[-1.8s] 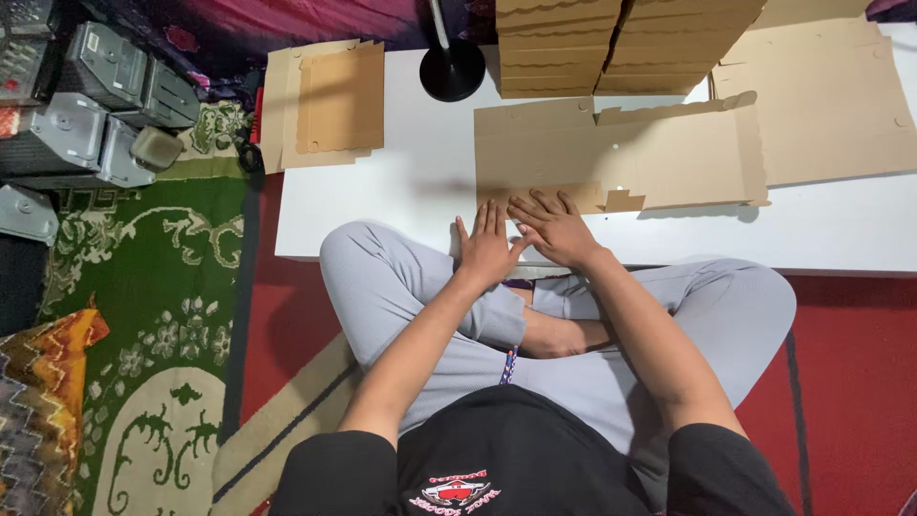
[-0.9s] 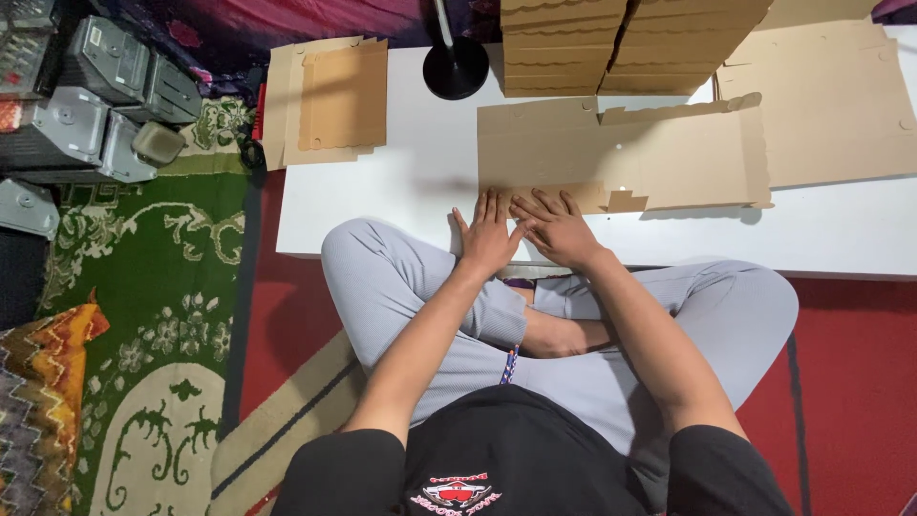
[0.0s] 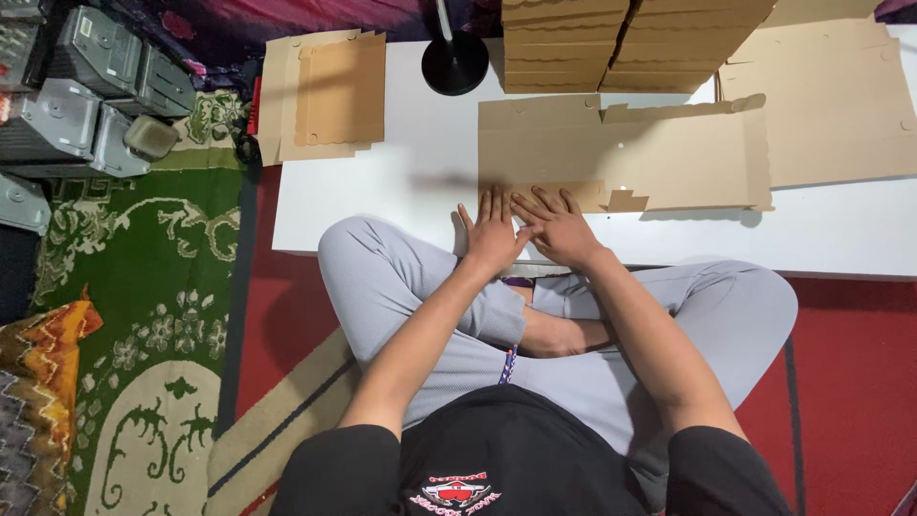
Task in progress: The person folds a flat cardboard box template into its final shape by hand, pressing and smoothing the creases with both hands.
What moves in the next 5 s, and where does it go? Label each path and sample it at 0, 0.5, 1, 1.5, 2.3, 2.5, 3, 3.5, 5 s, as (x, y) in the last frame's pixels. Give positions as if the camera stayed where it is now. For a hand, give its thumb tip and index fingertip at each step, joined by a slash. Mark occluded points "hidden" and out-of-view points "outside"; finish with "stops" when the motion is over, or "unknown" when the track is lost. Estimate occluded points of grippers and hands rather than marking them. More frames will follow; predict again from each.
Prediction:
left hand: (528, 229)/(506, 195) (538, 220)/(509, 190) (540, 237)/(510, 205) (540, 232)/(505, 200) (536, 239)/(501, 207) (541, 239)/(509, 205) (512, 220)/(480, 202) (534, 230)/(506, 205) (529, 235)/(513, 205)

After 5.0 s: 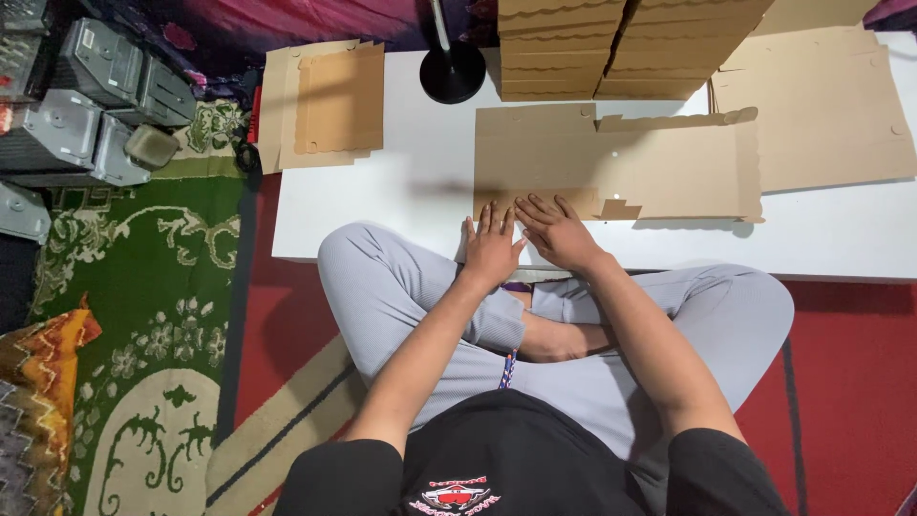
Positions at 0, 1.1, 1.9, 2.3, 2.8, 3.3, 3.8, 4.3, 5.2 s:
right hand: (526, 232)/(511, 209) (525, 234)/(511, 210) (568, 252)/(570, 214) (527, 247)/(532, 212) (566, 244)/(557, 218) (555, 250)/(557, 215) (533, 250)/(533, 219) (535, 248)/(531, 216) (533, 247)/(534, 235)

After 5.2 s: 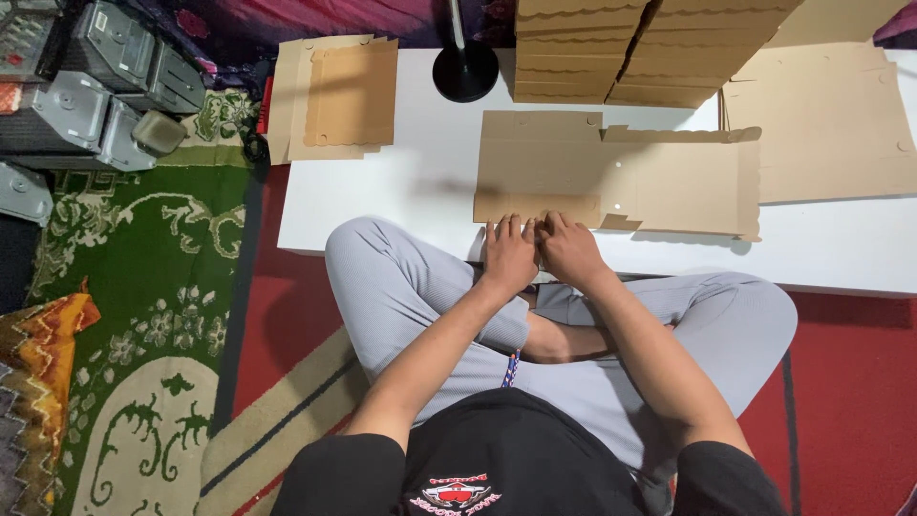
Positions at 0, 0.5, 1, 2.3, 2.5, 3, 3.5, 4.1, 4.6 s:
flat brown cardboard box template: (618, 173) (600, 161) (599, 162) (601, 174) (603, 174) (607, 172) (608, 170) (614, 167) (616, 166)
left hand: (527, 252)/(530, 222) (523, 257)/(520, 215) (523, 255)/(520, 215) (498, 241)/(468, 218) (504, 240)/(470, 216) (526, 246)/(525, 219) (521, 240)/(516, 217) (518, 235)/(500, 214) (530, 243)/(528, 216)
right hand: (541, 248)/(542, 237) (533, 246)/(534, 230) (531, 244)/(530, 218) (568, 251)/(579, 221) (565, 251)/(578, 221) (532, 250)/(534, 220) (542, 246)/(541, 222) (548, 248)/(544, 217) (540, 243)/(536, 218)

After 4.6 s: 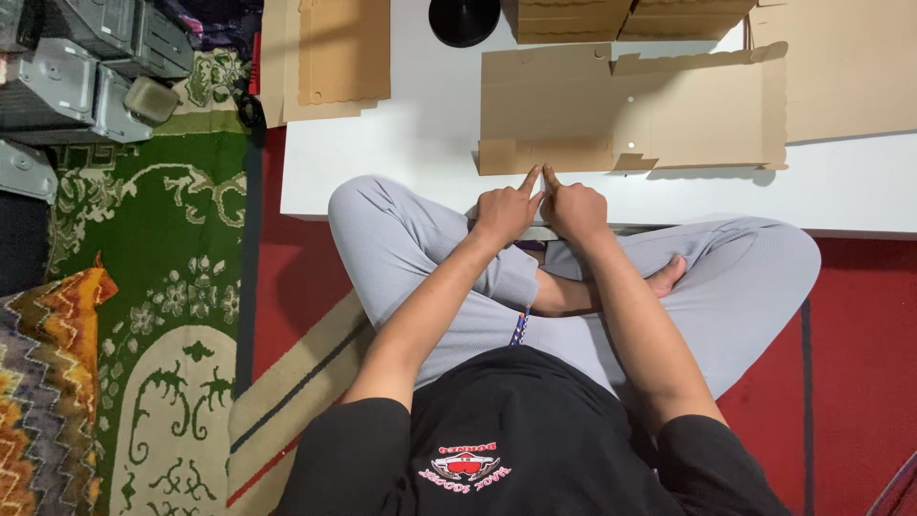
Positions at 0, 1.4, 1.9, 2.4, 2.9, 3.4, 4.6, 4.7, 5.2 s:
flat brown cardboard box template: (632, 109) (628, 110) (628, 110) (616, 110) stops
left hand: (540, 197)/(537, 169) (529, 194)/(523, 175) (505, 184)/(488, 174) (537, 199)/(521, 173) (517, 187)/(506, 173) (513, 180)/(496, 161) (528, 186)/(517, 169) (534, 188)/(524, 168) (536, 189)/(525, 172)
right hand: (550, 197)/(546, 171) (554, 200)/(548, 178) (595, 194)/(603, 178) (554, 203)/(549, 174) (577, 200)/(576, 168) (571, 193)/(584, 162) (577, 189)/(586, 171) (564, 201)/(571, 166) (555, 199)/(552, 172)

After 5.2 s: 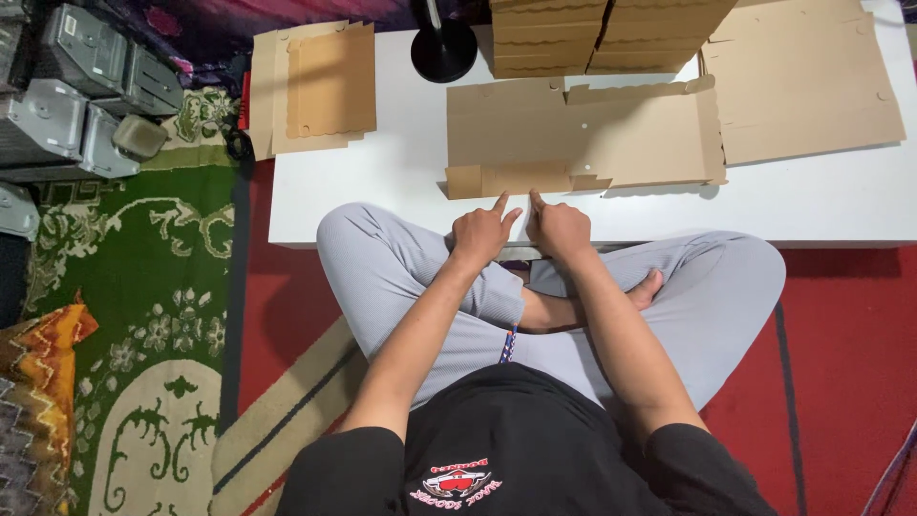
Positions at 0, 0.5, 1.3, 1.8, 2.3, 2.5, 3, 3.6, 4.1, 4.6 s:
left hand: (518, 212)/(507, 196) (506, 206)/(487, 199) (510, 206)/(496, 194) (507, 212)/(490, 197) (517, 219)/(516, 195) (516, 215)/(509, 197) (513, 220)/(494, 198) stops
right hand: (537, 221)/(533, 196) (561, 216)/(562, 196) (536, 214)/(534, 195) (554, 213)/(559, 194) (525, 217)/(522, 195) (535, 218)/(532, 196) (554, 224)/(552, 194) (539, 214)/(533, 197) (548, 213)/(549, 197) (517, 224)/(515, 197)

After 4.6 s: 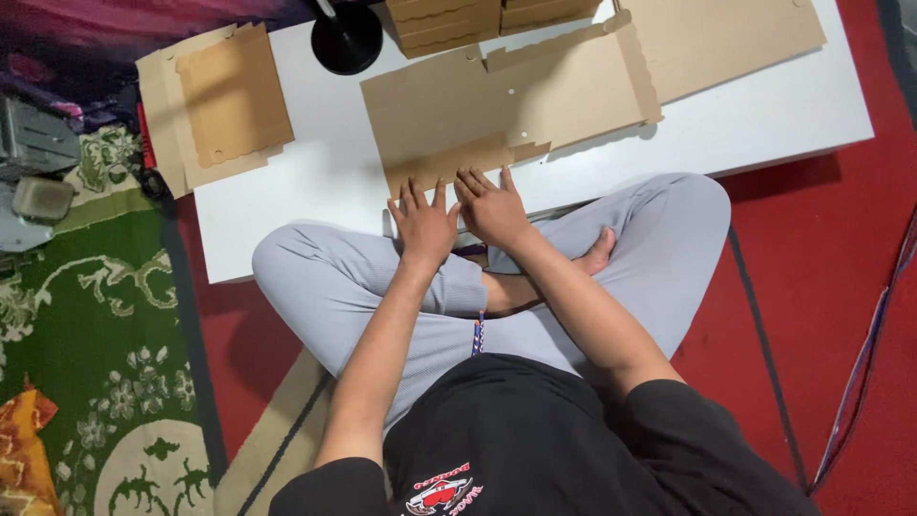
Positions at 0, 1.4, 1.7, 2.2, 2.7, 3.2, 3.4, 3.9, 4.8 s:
right hand: (463, 207)/(455, 180) (491, 187)/(490, 162) (474, 198)/(469, 173) (483, 191)/(476, 169) (470, 204)/(462, 177) (480, 195)/(475, 171) (491, 187)/(488, 163) (470, 201)/(458, 176) (481, 195)/(475, 168)

